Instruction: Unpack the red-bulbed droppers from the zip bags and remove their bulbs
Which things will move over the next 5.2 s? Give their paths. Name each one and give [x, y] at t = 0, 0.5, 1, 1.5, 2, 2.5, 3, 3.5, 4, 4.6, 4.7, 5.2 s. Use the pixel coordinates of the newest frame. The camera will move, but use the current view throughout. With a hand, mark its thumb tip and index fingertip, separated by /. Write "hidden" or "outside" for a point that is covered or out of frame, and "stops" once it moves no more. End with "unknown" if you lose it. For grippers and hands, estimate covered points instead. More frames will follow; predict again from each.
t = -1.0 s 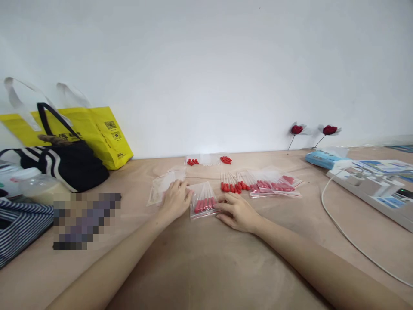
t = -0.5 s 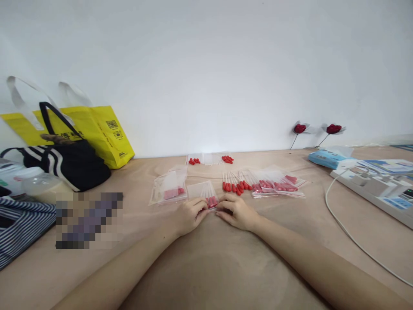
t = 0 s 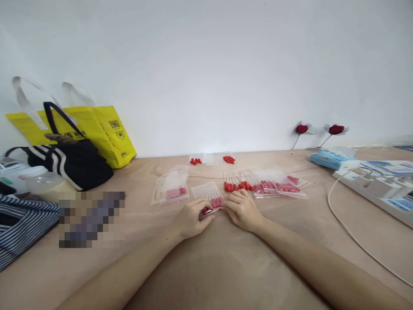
clear zip bag: [207, 198] [208, 196] [208, 196] [208, 196] [208, 196] [208, 194] [209, 195] [198, 204] [208, 209] [212, 210] stops
left hand: [214, 216]/[214, 213] [212, 212]/[213, 215] [213, 215]/[212, 216] [215, 213]/[212, 215] [212, 212]/[216, 215] [212, 210]/[216, 213] [206, 205]/[209, 207] [215, 215]/[219, 215] [207, 213]/[210, 200] [206, 217]/[211, 204] stops
right hand: [222, 207]/[221, 208] [223, 209]/[220, 211] [221, 212]/[219, 214] [220, 212]/[219, 214] [222, 211]/[219, 215] [216, 213]/[213, 216] [213, 219]/[212, 222] [224, 211]/[218, 210] [221, 216]/[221, 218] [220, 222]/[218, 200] [221, 222]/[218, 200] [214, 209]/[217, 207]

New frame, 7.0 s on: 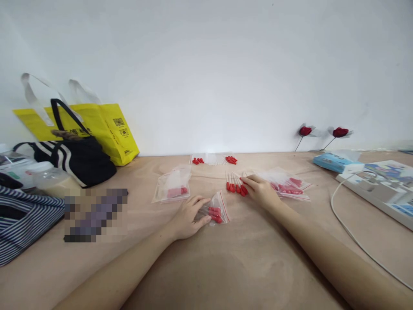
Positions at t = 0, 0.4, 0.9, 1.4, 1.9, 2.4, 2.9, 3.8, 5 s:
clear zip bag: [213, 210] [213, 211] [211, 209] [210, 209] [211, 210] [214, 210] [214, 209] [211, 220] [149, 189]
bunch of red-bulbed droppers: [212, 213] [212, 213] [212, 213] [212, 210] [214, 209] [225, 205] [248, 174] [223, 181] [221, 178]
left hand: [210, 217]/[212, 202] [210, 217]/[213, 203] [210, 215]/[213, 203] [209, 214]/[213, 203] [210, 214]/[213, 203] [210, 215]/[214, 203] [210, 219]/[214, 201] [206, 210]/[205, 205] [184, 183]/[186, 177]
right hand: [246, 184]/[239, 182] [240, 191]/[238, 188] [221, 212]/[217, 211] [220, 221]/[219, 215] [220, 216]/[218, 212] [229, 211]/[228, 202] [247, 175]/[251, 176] [221, 189]/[219, 190] [206, 189]/[203, 188]

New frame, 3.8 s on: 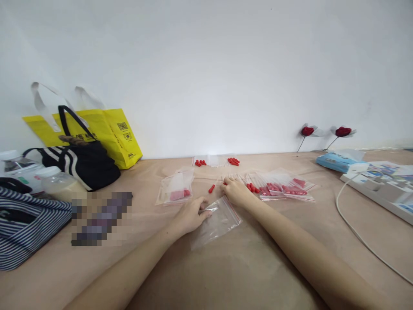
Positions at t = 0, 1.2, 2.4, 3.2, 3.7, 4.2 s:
clear zip bag: [216, 222] [156, 191] stops
clear zip bag: [181, 188] [184, 186] [175, 187] [203, 199] stops
left hand: [210, 212]/[209, 207] [187, 185]/[189, 179] [177, 202]/[180, 197] [218, 212]/[214, 208] [211, 209]/[212, 213] [212, 212]/[212, 214]
right hand: [224, 190]/[223, 191] [209, 191]/[207, 190] [230, 205]/[227, 206] [226, 212]/[224, 206] [221, 208]/[221, 208] [221, 209]/[216, 210]

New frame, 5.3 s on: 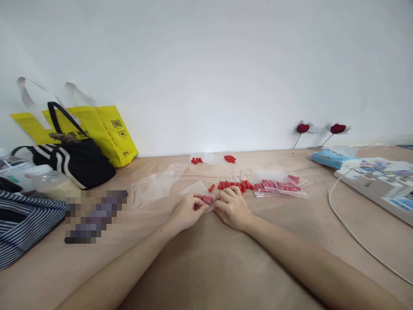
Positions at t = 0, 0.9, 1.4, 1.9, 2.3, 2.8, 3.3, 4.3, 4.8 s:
clear zip bag: [198, 195] [198, 194] [196, 193] [196, 195] [195, 194] [202, 200] [204, 207] stops
left hand: [207, 207]/[208, 211] [207, 208]/[208, 213] [210, 206]/[211, 208] [206, 208]/[213, 200] [203, 206]/[209, 200] [196, 199]/[199, 198] [201, 209]/[203, 202] [203, 212]/[202, 207] [204, 212]/[202, 209]
right hand: [215, 205]/[216, 208] [212, 207]/[219, 210] [215, 199]/[215, 208] [213, 202]/[212, 207] [213, 207]/[212, 212] [219, 204]/[222, 208] [215, 205]/[216, 205] [211, 215]/[215, 202] [212, 215]/[217, 210]

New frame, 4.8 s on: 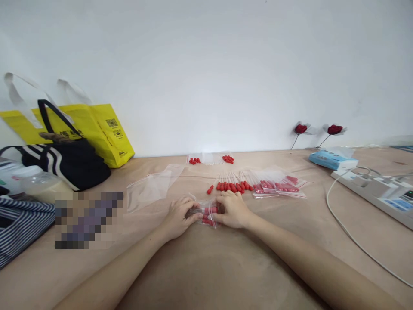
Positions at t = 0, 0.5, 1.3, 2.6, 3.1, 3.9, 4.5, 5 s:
clear zip bag: [204, 212] [204, 212] [205, 210] [207, 220] [207, 220] [208, 224] [202, 218] [203, 218]
red-bulbed dropper: [212, 187] [212, 187] [212, 187] [208, 183] [208, 181] [202, 184] stops
bunch of red-bulbed droppers: [210, 208] [214, 208] [237, 204] [217, 181] [215, 184] stops
left hand: [202, 214]/[201, 211] [202, 214]/[200, 211] [201, 212]/[199, 209] [218, 197]/[217, 180] [215, 186]/[214, 183] [210, 185]/[207, 189] [202, 222]/[210, 212] [202, 221]/[210, 208]
right hand: [210, 217]/[216, 211] [215, 216]/[220, 214] [242, 201]/[242, 200] [214, 185]/[213, 184] [232, 206]/[230, 209] [230, 227]/[230, 228] [213, 238]/[212, 233] [212, 235]/[211, 231]

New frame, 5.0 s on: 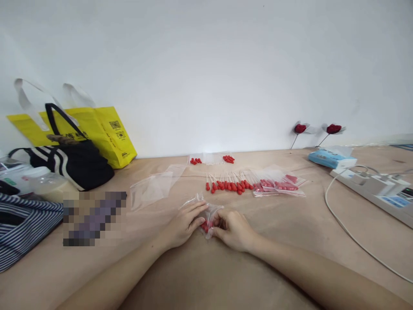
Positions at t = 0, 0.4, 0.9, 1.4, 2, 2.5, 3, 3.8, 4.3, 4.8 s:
clear zip bag: [204, 216] [203, 214] [203, 214] [204, 213] [202, 212] [186, 206] [150, 189] [148, 192] stops
bunch of red-bulbed droppers: [205, 225] [206, 222] [207, 221] [212, 218] [237, 211] [233, 178] [210, 180] [207, 186] stops
left hand: [203, 219]/[211, 207] [202, 218]/[209, 206] [204, 221]/[209, 207] [204, 221]/[207, 206] [199, 223]/[194, 199] [183, 209]/[181, 199] [153, 191]/[145, 183] [192, 193]/[192, 184] [210, 192]/[205, 181] [209, 196]/[203, 181]
right hand: [212, 232]/[212, 229] [213, 230]/[207, 228] [216, 225]/[211, 222] [220, 226]/[215, 221] [247, 214]/[245, 212] [238, 183]/[237, 181] [207, 186]/[205, 189] [202, 192]/[206, 190] [275, 194]/[270, 186] unknown

